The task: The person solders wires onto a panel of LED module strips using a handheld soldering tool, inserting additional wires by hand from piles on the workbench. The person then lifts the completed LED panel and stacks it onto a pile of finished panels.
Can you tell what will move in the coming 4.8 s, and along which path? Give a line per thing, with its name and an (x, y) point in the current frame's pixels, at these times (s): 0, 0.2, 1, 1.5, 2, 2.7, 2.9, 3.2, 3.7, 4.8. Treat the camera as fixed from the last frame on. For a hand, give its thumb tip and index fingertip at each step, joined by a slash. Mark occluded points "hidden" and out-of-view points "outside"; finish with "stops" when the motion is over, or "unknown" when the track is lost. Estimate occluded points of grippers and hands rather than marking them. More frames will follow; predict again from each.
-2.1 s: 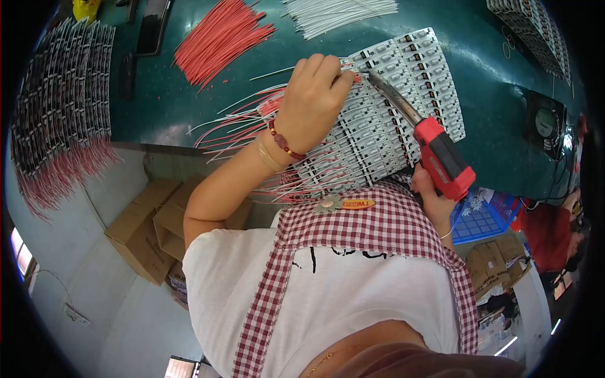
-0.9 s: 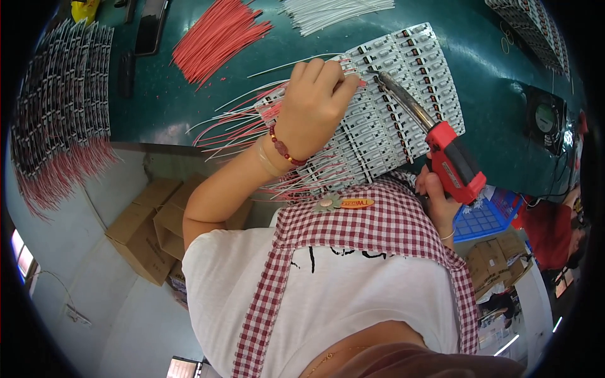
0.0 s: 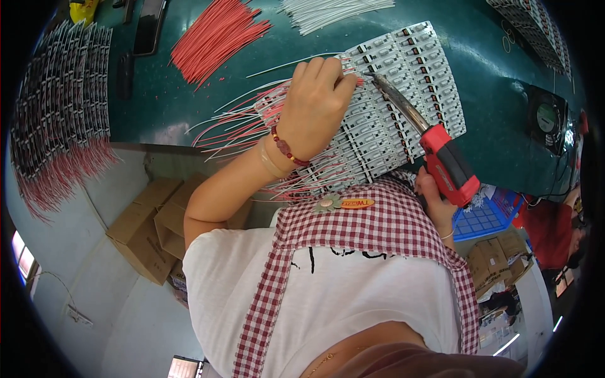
red and black soldering gun: (441, 159) (440, 158) (501, 171) (561, 197) (521, 173) (449, 164) (447, 169) stops
small bunch of red wires: (277, 111) (277, 111) (281, 104) (260, 105) (269, 114) (279, 122) stops
left hand: (341, 90)/(353, 78) (340, 90)/(352, 79) (350, 91)/(351, 83) (325, 82)/(333, 79) (342, 94)/(345, 87) (347, 102)/(360, 92) (353, 105)/(357, 95) stops
right hand: (419, 174)/(422, 164) (416, 173)/(418, 166) (480, 185)/(480, 158) (557, 188)/(554, 182) (503, 184)/(502, 160) (427, 183)/(430, 161) (423, 185)/(429, 168) (422, 185)/(423, 180) (422, 185)/(423, 185) (421, 185)/(425, 180)

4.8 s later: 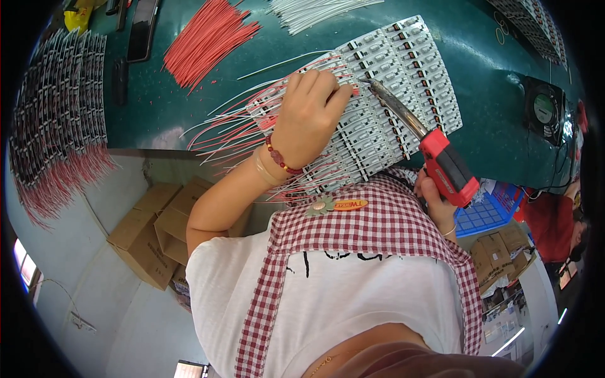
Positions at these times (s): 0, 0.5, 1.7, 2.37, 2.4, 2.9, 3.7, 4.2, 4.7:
red and black soldering gun: (442, 163) (444, 165) (440, 174) (438, 175) (438, 175) (442, 177) (439, 177) (442, 180) (444, 186)
small bunch of red wires: (269, 122) (272, 122) (274, 122) (274, 121) (274, 121) (275, 122) (283, 120) (281, 137) (281, 144)
left hand: (341, 103)/(344, 91) (339, 101)/(344, 90) (341, 104)/(355, 93) (345, 108)/(350, 97) (344, 107)/(350, 97) (343, 105)/(350, 97) (345, 114)/(359, 104) (347, 113)/(358, 106) (349, 119)/(360, 110)
right hand: (417, 178)/(421, 173) (416, 184)/(419, 167) (413, 189)/(416, 175) (412, 188)/(415, 177) (413, 188)/(416, 178) (417, 192)/(419, 179) (417, 194)/(418, 180) (417, 195)/(421, 180) (421, 202)/(422, 187)

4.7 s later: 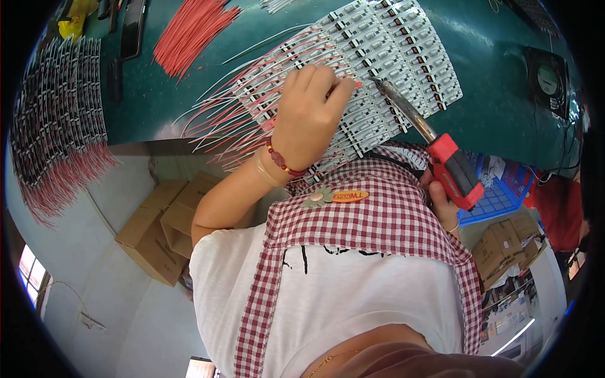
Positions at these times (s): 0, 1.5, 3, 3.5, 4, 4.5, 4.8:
red and black soldering gun: (450, 165) (451, 170) (443, 167) (444, 167) (437, 167) (451, 170) (443, 168)
small bunch of red wires: (270, 124) (276, 116) (281, 124) (279, 124) (278, 116) (274, 106) hidden

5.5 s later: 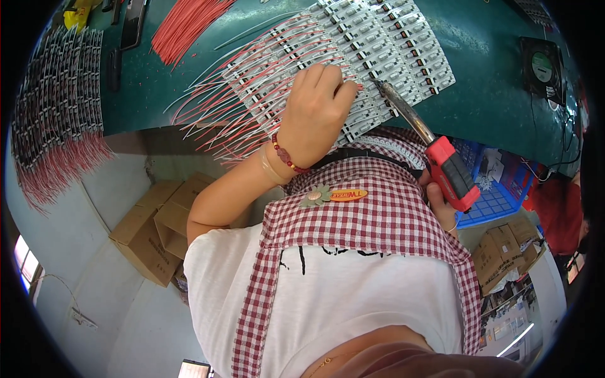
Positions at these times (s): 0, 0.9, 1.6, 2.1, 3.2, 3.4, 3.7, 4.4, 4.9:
red and black soldering gun: (446, 167) (446, 175) (443, 178) (447, 178) (448, 177) (445, 178) (441, 176) (467, 159) (475, 160)
left hand: (344, 96)/(353, 89) (349, 99)/(354, 94) (351, 106)/(361, 100) (356, 101)/(360, 98) (352, 91)/(351, 90) (356, 91)/(356, 88) (355, 89)/(354, 86) (212, 16)/(207, 11) (210, 10)/(205, 11)
right hand: (424, 182)/(424, 171) (422, 189)/(424, 177) (421, 192)/(422, 185) (425, 191)/(425, 184) (425, 191)/(424, 184) (421, 191)/(423, 184) (420, 190)/(421, 181) (447, 179)/(449, 149) (455, 178)/(456, 149)

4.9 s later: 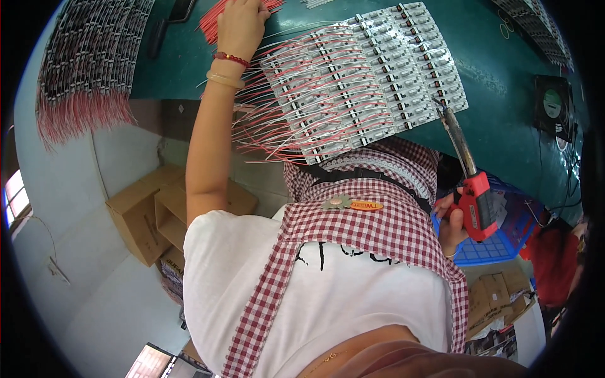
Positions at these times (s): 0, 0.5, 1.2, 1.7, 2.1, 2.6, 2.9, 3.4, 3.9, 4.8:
red and black soldering gun: (475, 198) (474, 202) (473, 203) (455, 211) (450, 211) (452, 214) (471, 210) (497, 125) (506, 137) (519, 127)
left hand: (265, 12)/(260, 11) (265, 11)/outside (331, 42)/(335, 36) (378, 126)/(380, 123) (377, 128)/(379, 124) (377, 127)/(378, 125) (381, 136)/(385, 118) (359, 152)/(372, 121) outside outside
right hand: (455, 212)/(460, 186) (454, 214)/(457, 188) (455, 219)/(455, 189) (436, 222)/(431, 210) (429, 219)/(429, 212) (432, 223)/(431, 213) (455, 226)/(451, 197) (491, 141)/(476, 121) (499, 154)/(485, 130) (512, 148)/(495, 120)

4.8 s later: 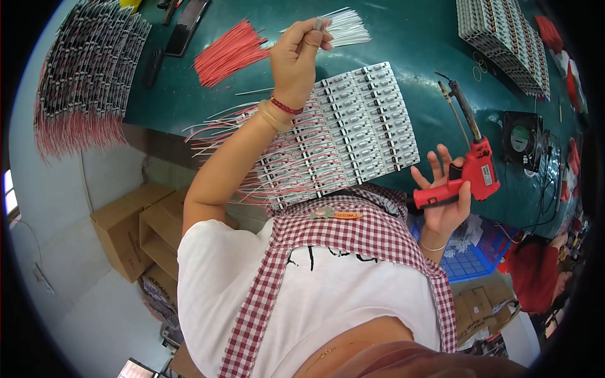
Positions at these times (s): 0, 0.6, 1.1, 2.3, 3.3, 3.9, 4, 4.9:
red and black soldering gun: (478, 165) (469, 162) (424, 137) (421, 165) (425, 184) (430, 190) (425, 189) (434, 196)
small bunch of white wires: (318, 26) (283, 51) (275, 91) (285, 105) (291, 113) (294, 117) (294, 118) (294, 122)
left hand: (318, 30)/(324, 15) (338, 51)/(346, 46) (325, 88)/(343, 78) (336, 106)/(350, 97) (340, 121)/(355, 110) (344, 123)/(357, 115) (345, 124)/(357, 114) (347, 129)/(359, 119)
right hand: (469, 184)/(455, 160) (462, 180)/(445, 158) (406, 155)/(401, 167) (396, 185)/(405, 178) (406, 199)/(406, 186) (407, 207)/(411, 190) (400, 207)/(403, 203) (414, 211)/(415, 191)

